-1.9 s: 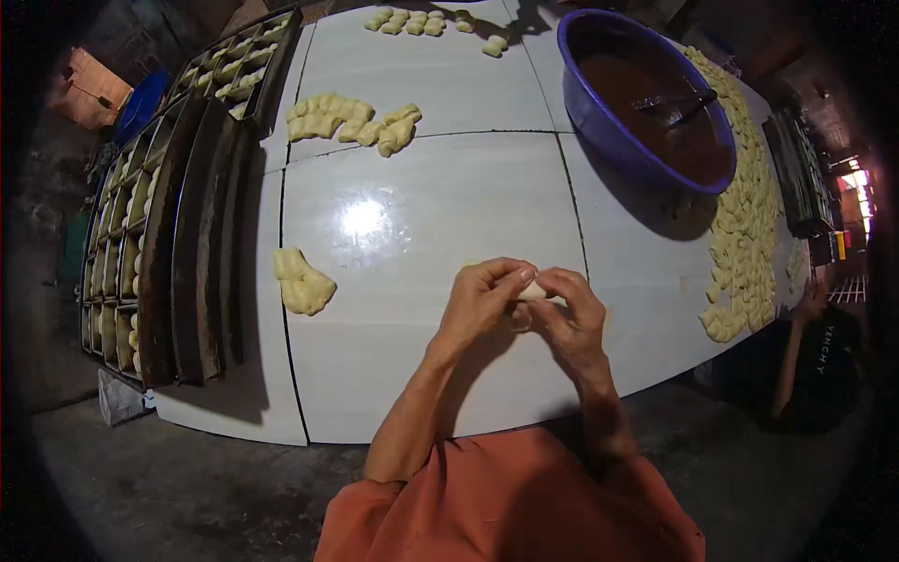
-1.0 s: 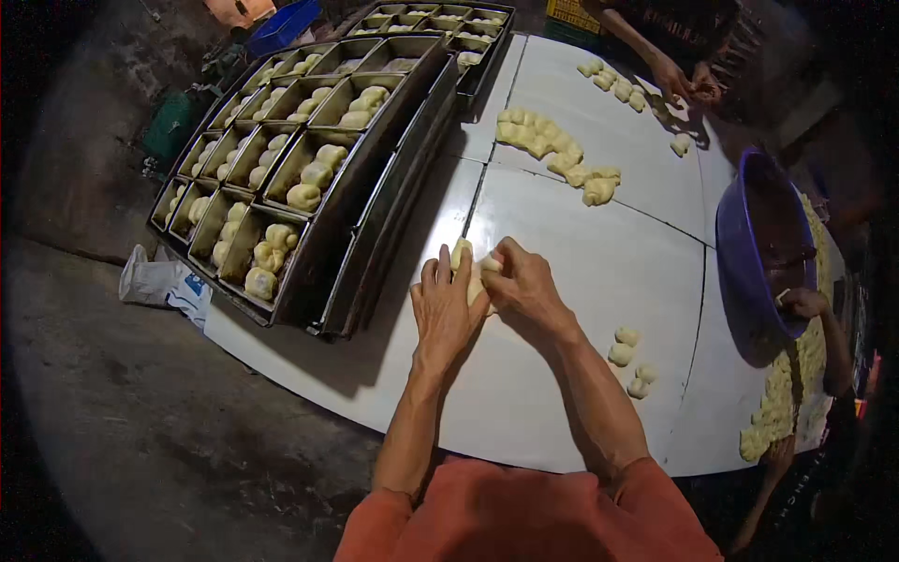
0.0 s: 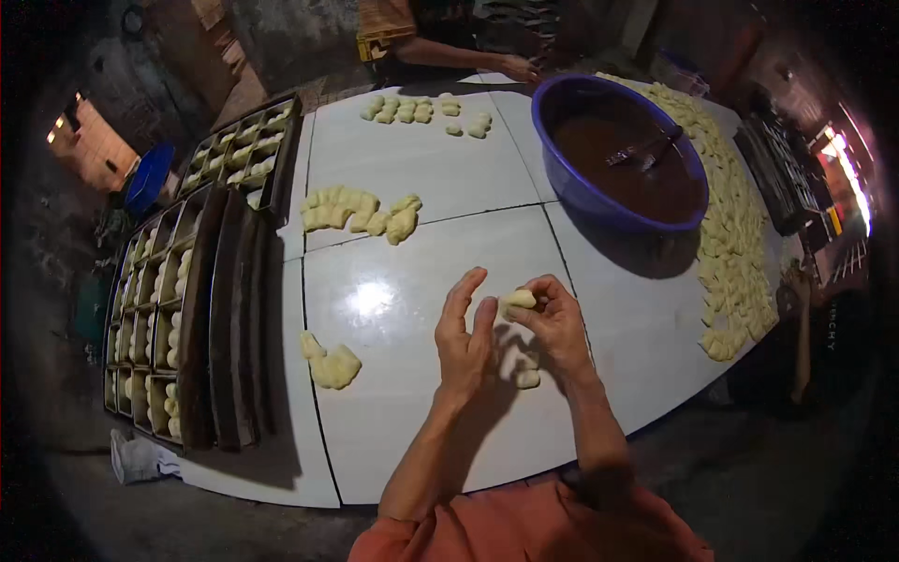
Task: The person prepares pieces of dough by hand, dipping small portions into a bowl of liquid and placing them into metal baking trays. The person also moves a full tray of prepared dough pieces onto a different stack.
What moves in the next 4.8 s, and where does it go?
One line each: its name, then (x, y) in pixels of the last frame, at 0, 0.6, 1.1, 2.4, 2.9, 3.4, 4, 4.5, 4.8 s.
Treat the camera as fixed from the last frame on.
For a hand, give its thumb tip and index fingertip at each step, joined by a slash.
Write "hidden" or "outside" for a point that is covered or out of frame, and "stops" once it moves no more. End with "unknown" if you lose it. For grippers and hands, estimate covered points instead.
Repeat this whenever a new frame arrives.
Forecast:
small dough piece: (518, 299) (629, 183) (616, 193) (540, 287) (540, 293) (539, 324) (524, 347) hidden hidden
left hand: (495, 299)/(485, 277) (551, 286)/(532, 256) (548, 294)/(541, 282) (536, 274)/(535, 270) (536, 295)/(537, 283) (535, 316)/(536, 315) (479, 389)/(477, 327) (487, 380)/(492, 334) (496, 355)/(496, 347)
right hand: (512, 309)/(520, 294) (619, 180)/(618, 177) (611, 201)/(610, 201) (539, 287)/(535, 282) (541, 301)/(544, 288) (537, 312)/(544, 306) (534, 344)/(528, 334) (525, 401)/(516, 350) (526, 382)/(525, 359)

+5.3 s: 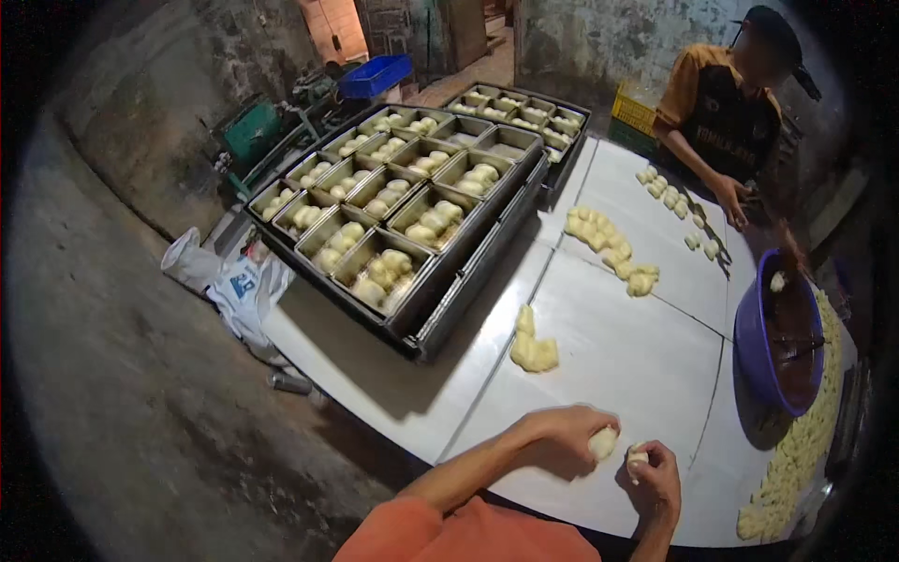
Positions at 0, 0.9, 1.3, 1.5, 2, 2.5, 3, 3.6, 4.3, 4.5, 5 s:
large baking tray of filled tins: (386, 200) (386, 200) (386, 200) (386, 200) (386, 200) (386, 200) (400, 189) (375, 180) (381, 104) (419, 93) (481, 123)
row of three dough buns: (603, 443) (354, 125) (465, 129) (470, 144) (468, 146) (440, 129) hidden hidden hidden hidden hidden
row of three dough buns: (636, 459) (501, 132) (498, 152) (492, 147) (482, 133) (469, 135) hidden hidden hidden hidden hidden
left hand: (592, 457)/(605, 441) (366, 163)/(395, 130) (465, 151)/(477, 128) (462, 164)/(480, 143) (472, 143)/(480, 139) (373, 140)/(397, 101) (306, 172)/(329, 181) (292, 173)/(323, 156) (299, 118)/(316, 105) (341, 99)/(356, 89) (402, 116)/(417, 105)
right hand: (631, 464)/(635, 453) (508, 145)/(524, 135) (498, 167)/(513, 149) (493, 159)/(511, 155) (505, 153)/(516, 143) (491, 278)/(526, 271) (477, 291)/(507, 308) (388, 308)/(439, 300) (446, 124)/(468, 111) (488, 107)/(507, 102) (555, 176)/(566, 176)

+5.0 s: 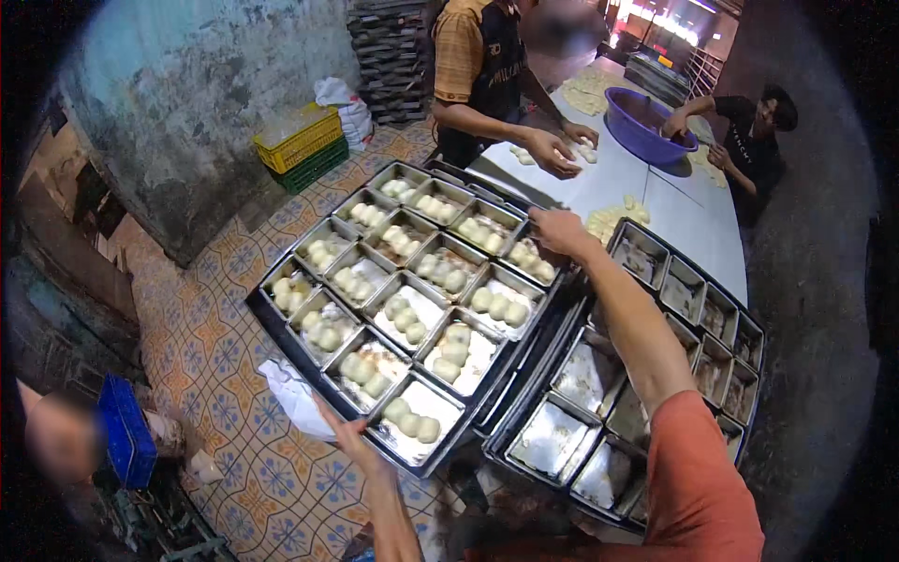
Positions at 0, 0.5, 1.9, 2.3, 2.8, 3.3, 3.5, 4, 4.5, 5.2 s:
large baking tray of filled tins: (414, 292) (439, 286) hidden hidden hidden hidden hidden hidden hidden hidden
small dough piece: hidden hidden (692, 291) (692, 291) (696, 286) (724, 258) (727, 260) (727, 220) (662, 142) (700, 158)
left hand: (361, 419)/(322, 387) (395, 389)/(358, 364) (568, 539)/(554, 537) (594, 522)/(574, 525) outside (728, 290)/(716, 289) (727, 268)/(716, 267) (733, 219)/(707, 211) (708, 226)/(695, 225) (708, 203)/(697, 203)
right hand: (545, 234)/(541, 224) (604, 306)/(599, 278) (761, 390)/(757, 381) (714, 302)/(707, 289) (693, 286)/(686, 281) (725, 251)/(711, 251) (727, 262)/(718, 256) (723, 218)/(717, 215) (662, 145)/(656, 145) (694, 147)/(692, 151)

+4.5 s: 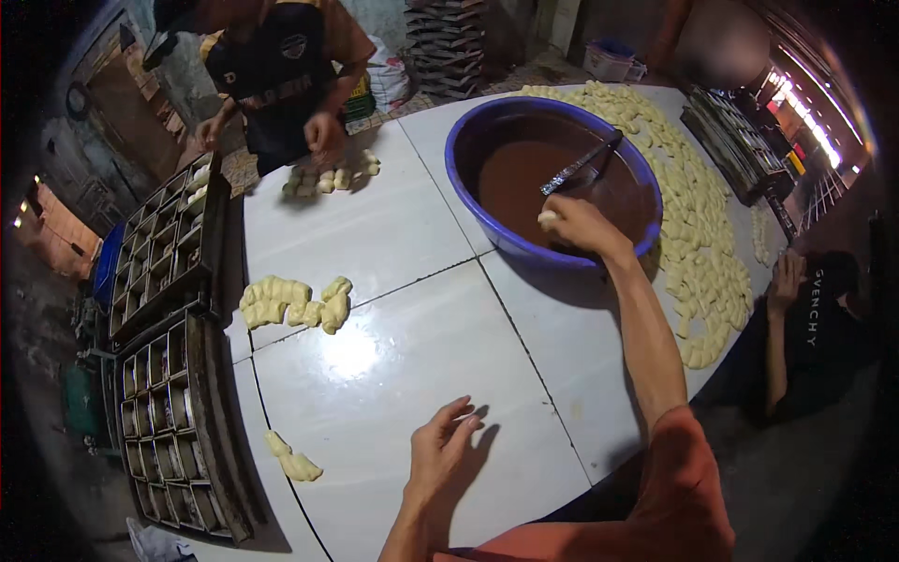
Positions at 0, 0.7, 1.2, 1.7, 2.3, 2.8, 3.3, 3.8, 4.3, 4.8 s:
small dough piece: (549, 219) (536, 291) (418, 423) (396, 443) (410, 459) (420, 464) stops
small dough piece: (305, 469) (305, 469) (305, 469) (305, 469) (305, 469) (317, 472) (329, 475) (383, 487) (440, 449) (440, 443)
small dough piece: (291, 464) (291, 464) (291, 464) (291, 464) (291, 464) (299, 466) (308, 469) (335, 485) (362, 499) (362, 499)
small oblong dough piece: (277, 444) (277, 444) (277, 444) (277, 444) (277, 444) (277, 444) (300, 454) (339, 477) stops
left hand: (477, 421)/(470, 399) (499, 390)/(500, 369) (400, 420)/(407, 409) (389, 425)/(398, 411) (404, 456)/(416, 442) (328, 457)/(308, 445) (312, 462)/(307, 451) (370, 499)/(347, 471) (376, 499)/(352, 470) (428, 456)/(435, 445)
right hand: (548, 225)/(548, 221) (542, 259)/(539, 265) (421, 439)/(426, 400) (404, 454)/(395, 430) (404, 449)/(417, 442) (429, 458)/(434, 448) (325, 492)/(321, 456) (378, 495)/(381, 488) (442, 459)/(444, 435) (445, 444)/(437, 424)

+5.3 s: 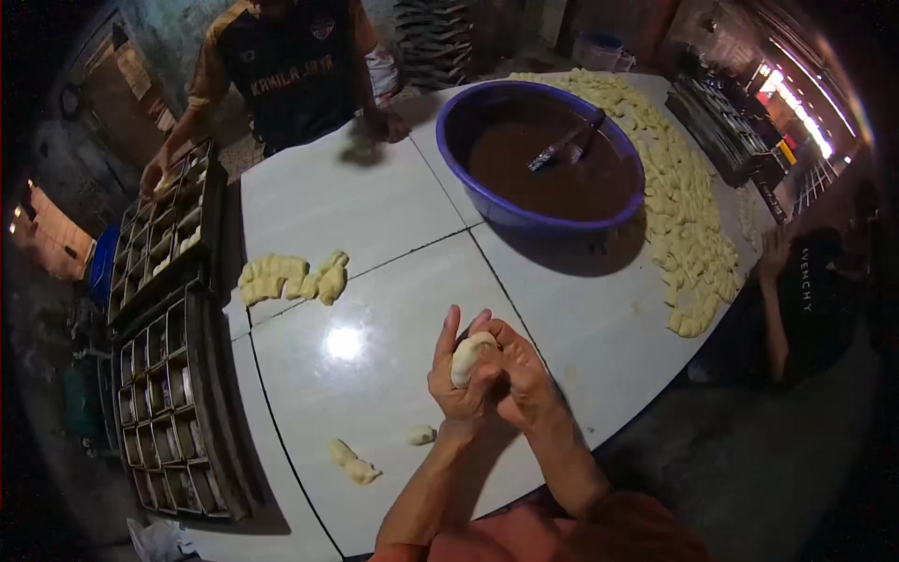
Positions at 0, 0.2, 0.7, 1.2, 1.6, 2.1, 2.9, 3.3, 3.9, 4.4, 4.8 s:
small dough piece: (471, 358) (529, 236) (531, 199) (452, 336) (402, 364) (395, 375) (414, 418) stops
small dough piece: (361, 471) (361, 471) (361, 471) (361, 471) (361, 471) hidden hidden (357, 468) (414, 445) (445, 408) (543, 204)
left hand: (492, 362)/(444, 310) (494, 343)/(465, 307) (450, 362)/(445, 348) (431, 340)/(453, 333) (403, 368)/(404, 354) (392, 379)/(399, 363) (354, 424)/(349, 410) (340, 453)/(334, 436) (390, 454)/(384, 443) (463, 425)/(432, 359) (463, 368)/(446, 340)
right hand: (482, 350)/(475, 333) (538, 218)/(531, 216) (528, 196)/(528, 202) (463, 314)/(456, 303) (415, 377)/(413, 362) (403, 397)/(396, 375) (427, 421)/(424, 407) (361, 478)/(356, 454) (418, 449)/(411, 428) (444, 406)/(437, 388) (538, 192)/(536, 187)

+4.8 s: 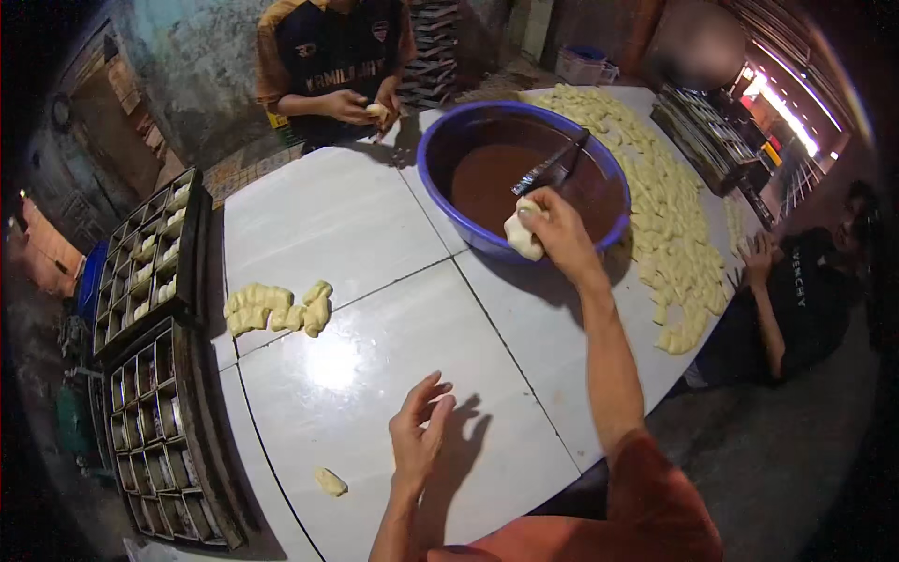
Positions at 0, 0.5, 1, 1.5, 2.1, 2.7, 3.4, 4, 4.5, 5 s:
small dough piece: (524, 230) (532, 221) (413, 383) (387, 410) (390, 432) (394, 439) (398, 437) stops
clump of cut dough pieces: hidden hidden hidden hidden (678, 340) (678, 340) (678, 340) (670, 324) (659, 344) (391, 367)
left hand: (448, 401)/(429, 372) (443, 393)/(439, 377) (400, 385)/(411, 374) (388, 397)/(391, 383) (390, 421)/(396, 407) (382, 442)/(362, 419) (481, 426)/(466, 400) (666, 342)/(655, 296) (637, 365)/(636, 337) (372, 398)/(350, 353)
right hand: (519, 218)/(517, 212) (506, 215)/(506, 220) (439, 371)/(428, 348) (399, 402)/(395, 393) (399, 412)/(402, 401) (405, 435)/(406, 425) (670, 347)/(678, 347) (674, 309)/(695, 312) (657, 340)/(656, 333) (423, 342)/(426, 321)

